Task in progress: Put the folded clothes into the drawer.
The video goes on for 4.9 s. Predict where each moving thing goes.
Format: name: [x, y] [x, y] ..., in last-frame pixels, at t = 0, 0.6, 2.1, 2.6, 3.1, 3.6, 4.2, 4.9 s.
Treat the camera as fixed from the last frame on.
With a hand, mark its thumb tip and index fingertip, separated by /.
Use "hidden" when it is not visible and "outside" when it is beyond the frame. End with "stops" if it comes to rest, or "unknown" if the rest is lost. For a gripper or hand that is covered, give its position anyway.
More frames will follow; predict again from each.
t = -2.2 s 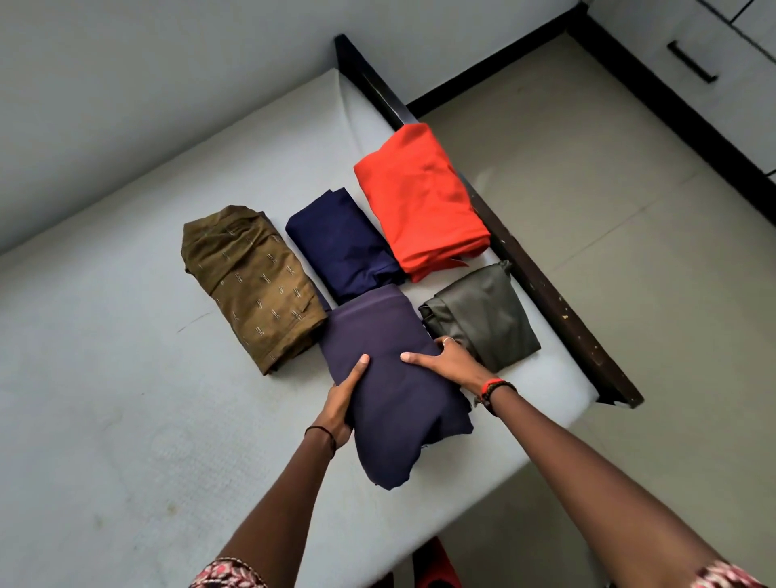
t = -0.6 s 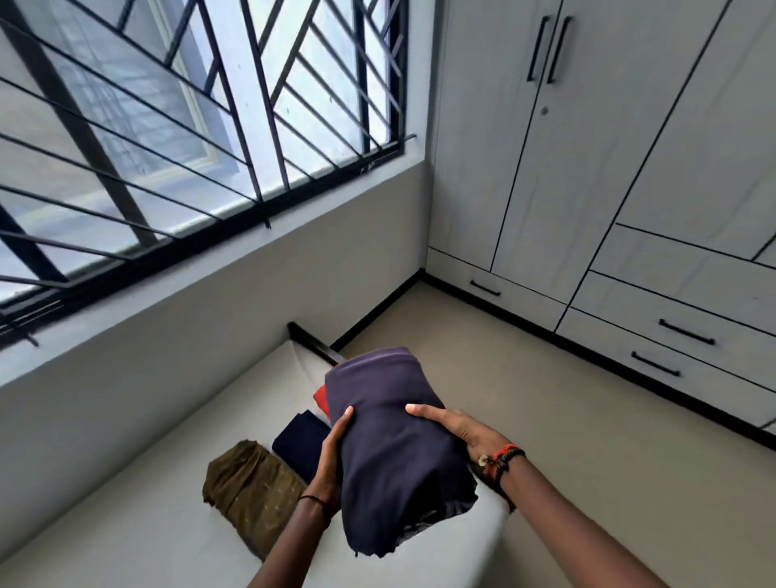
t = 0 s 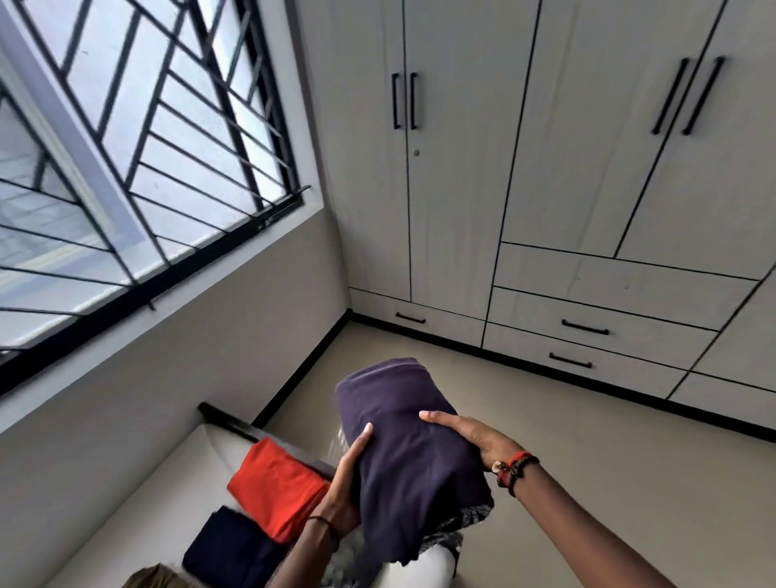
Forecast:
folded purple clothes bundle: [409, 455] [544, 380] [549, 299] [543, 312] [540, 304] [541, 285] [537, 293] [538, 311]
wide white drawer with black handle: [590, 327] [590, 327] [590, 327] [587, 329] [586, 338] [597, 353] [601, 365] [594, 378]
left hand: [372, 433]/[375, 444] [532, 362]/[533, 372] [535, 296]/[541, 299] [530, 311]/[536, 314] [528, 303]/[533, 307] [532, 283]/[535, 287] [526, 289]/[531, 290] [526, 306]/[533, 305]
right hand: [417, 423]/[420, 435] [554, 361]/[548, 377] [582, 322]/[582, 327] [585, 327]/[586, 322] [583, 335]/[583, 328] [587, 351]/[583, 353] [586, 383]/[581, 385] [588, 415]/[581, 416]

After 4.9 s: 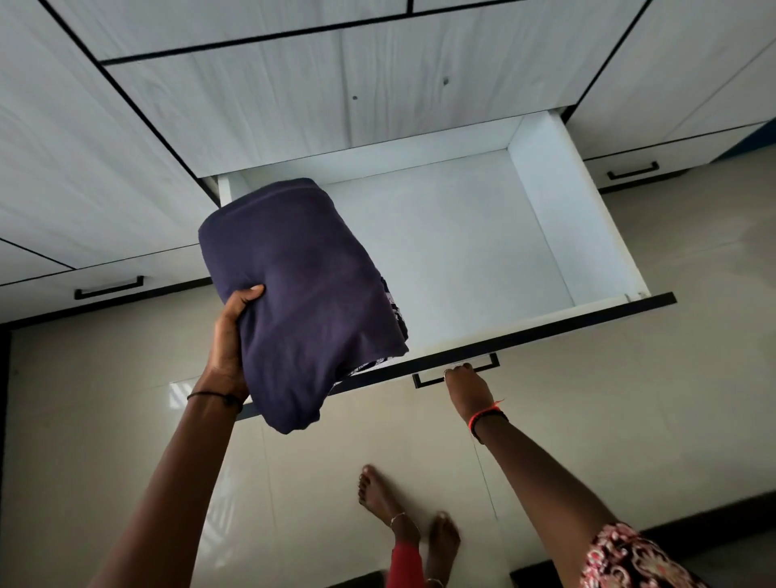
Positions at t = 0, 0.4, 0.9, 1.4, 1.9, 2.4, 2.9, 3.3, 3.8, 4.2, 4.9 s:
folded purple clothes bundle: [303, 297] [317, 326] [329, 335] [344, 331] [365, 323] [327, 271] [311, 259] [313, 249] [307, 246] stops
left hand: [267, 287]/[283, 281] [287, 323]/[305, 319] [302, 332]/[316, 326] [315, 302]/[331, 301] [338, 282]/[347, 292] [309, 244]/[315, 250] [287, 230]/[288, 235] [285, 238]/[262, 242] [235, 301]/[223, 293] [178, 518]/[163, 517] outside
right hand: [463, 379]/[453, 376] [474, 408]/[463, 400] [472, 407]/[461, 397] [449, 310]/[440, 315] [383, 280]/[386, 266] [338, 244]/[337, 221] [316, 238]/[316, 217] [320, 232]/[338, 214] [279, 288]/[280, 273] [213, 456]/[208, 439] outside

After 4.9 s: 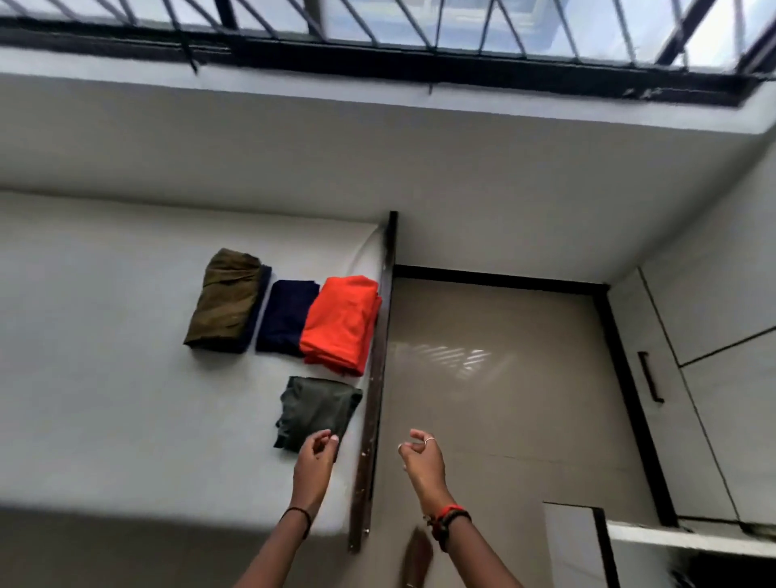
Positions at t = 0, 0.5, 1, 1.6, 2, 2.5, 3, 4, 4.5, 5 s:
folded grey-green garment: [318, 412] [318, 412] [322, 414] [343, 423] [446, 470] outside outside outside outside outside
left hand: [335, 441]/[334, 436] [280, 425]/[274, 428] [311, 406]/[301, 408] [331, 411]/[329, 410] [439, 450]/[433, 450] outside outside outside outside [644, 585]/outside
right hand: [401, 454]/[406, 442] [324, 412]/[336, 421] [323, 407]/[346, 413] [354, 413]/[362, 412] [462, 461]/[466, 458] outside outside outside outside outside

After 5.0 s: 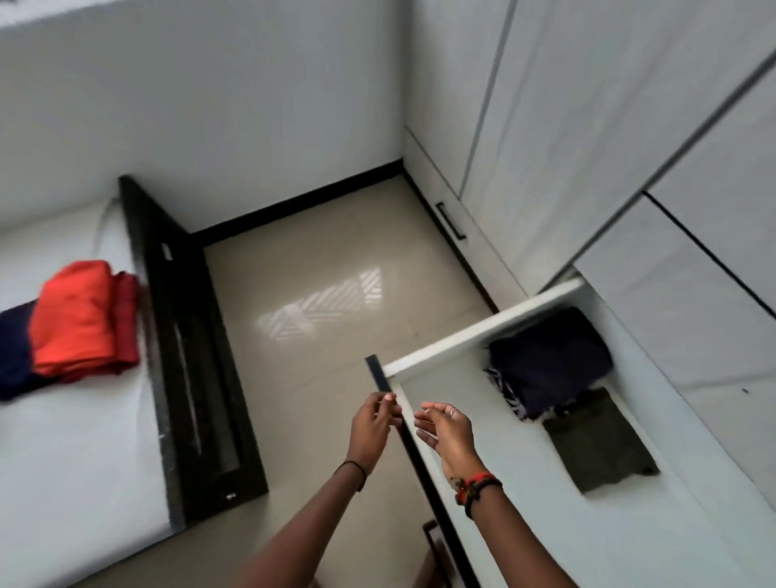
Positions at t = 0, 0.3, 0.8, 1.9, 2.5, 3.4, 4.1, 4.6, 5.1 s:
folded orange-red clothes bundle: [82, 320] [82, 320] [82, 320] [86, 323] [86, 326] [96, 327] [63, 298] [126, 295] [265, 350]
left hand: [388, 398]/[397, 402] [226, 426]/[245, 431] outside/[27, 446] [52, 310]/[21, 312] [56, 313]/[34, 313] [27, 319]/[50, 326] outside/[26, 291] [50, 249]/[99, 279] [209, 289]/[241, 319]
right hand: [428, 415]/[422, 409] [285, 416]/[278, 411] [89, 390]/[78, 389] [57, 297]/[110, 307] [63, 310]/[76, 307] [55, 303]/[96, 314] [10, 269]/[47, 284] [42, 267]/[113, 287] [233, 343]/[267, 344]

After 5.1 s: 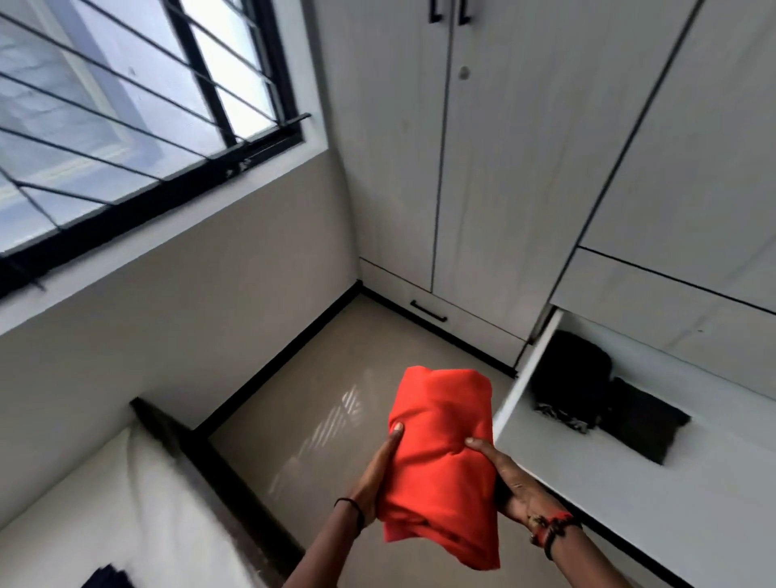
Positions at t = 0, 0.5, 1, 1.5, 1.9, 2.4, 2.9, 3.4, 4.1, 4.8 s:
folded orange-red clothes bundle: [440, 461] [660, 462] [752, 481] [764, 496] [771, 472] [760, 462] outside [748, 457] stops
left hand: [408, 425]/[415, 444] [632, 415]/[623, 438] [741, 440]/[722, 469] [759, 463]/[723, 483] [755, 454]/[744, 465] [740, 446]/[725, 460] [742, 432]/[774, 474] [725, 437]/[714, 443] [726, 452]/[695, 442] [557, 457]/[547, 450]
right hand: [461, 450]/[450, 451] [701, 450]/[661, 456] outside/[757, 483] outside/[771, 510] outside outside/[772, 461] outside outside/[757, 456] [769, 470]/outside [586, 455]/[587, 436]

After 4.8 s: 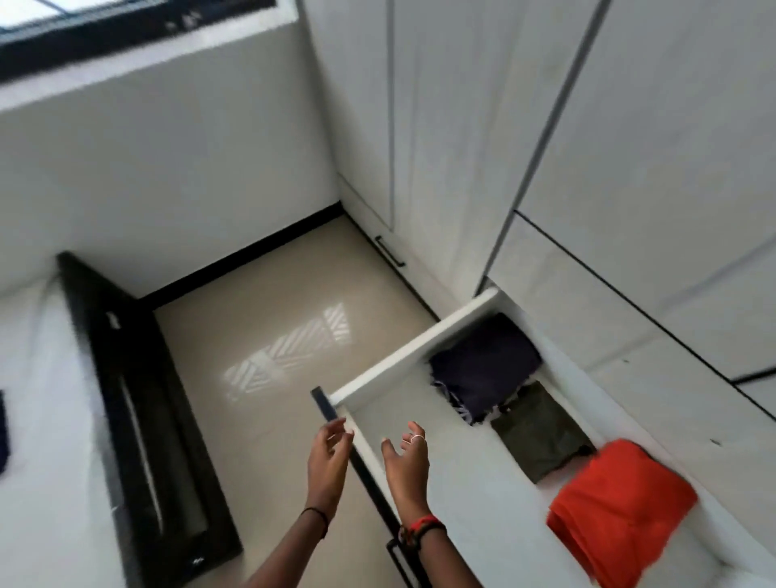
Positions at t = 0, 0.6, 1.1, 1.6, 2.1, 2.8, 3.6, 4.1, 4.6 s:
folded navy garment: [4, 430] [4, 430] [4, 430] [4, 430] [4, 430] outside outside [78, 403] [165, 424]
left hand: [349, 435]/[347, 425] [52, 540]/[58, 531] outside outside outside outside outside outside/[6, 386] [74, 420]/[107, 416]
right hand: [384, 444]/[408, 426] [119, 493]/[150, 460] [1, 506]/[32, 473] outside outside outside outside [20, 384]/[36, 387] [124, 406]/[136, 414]

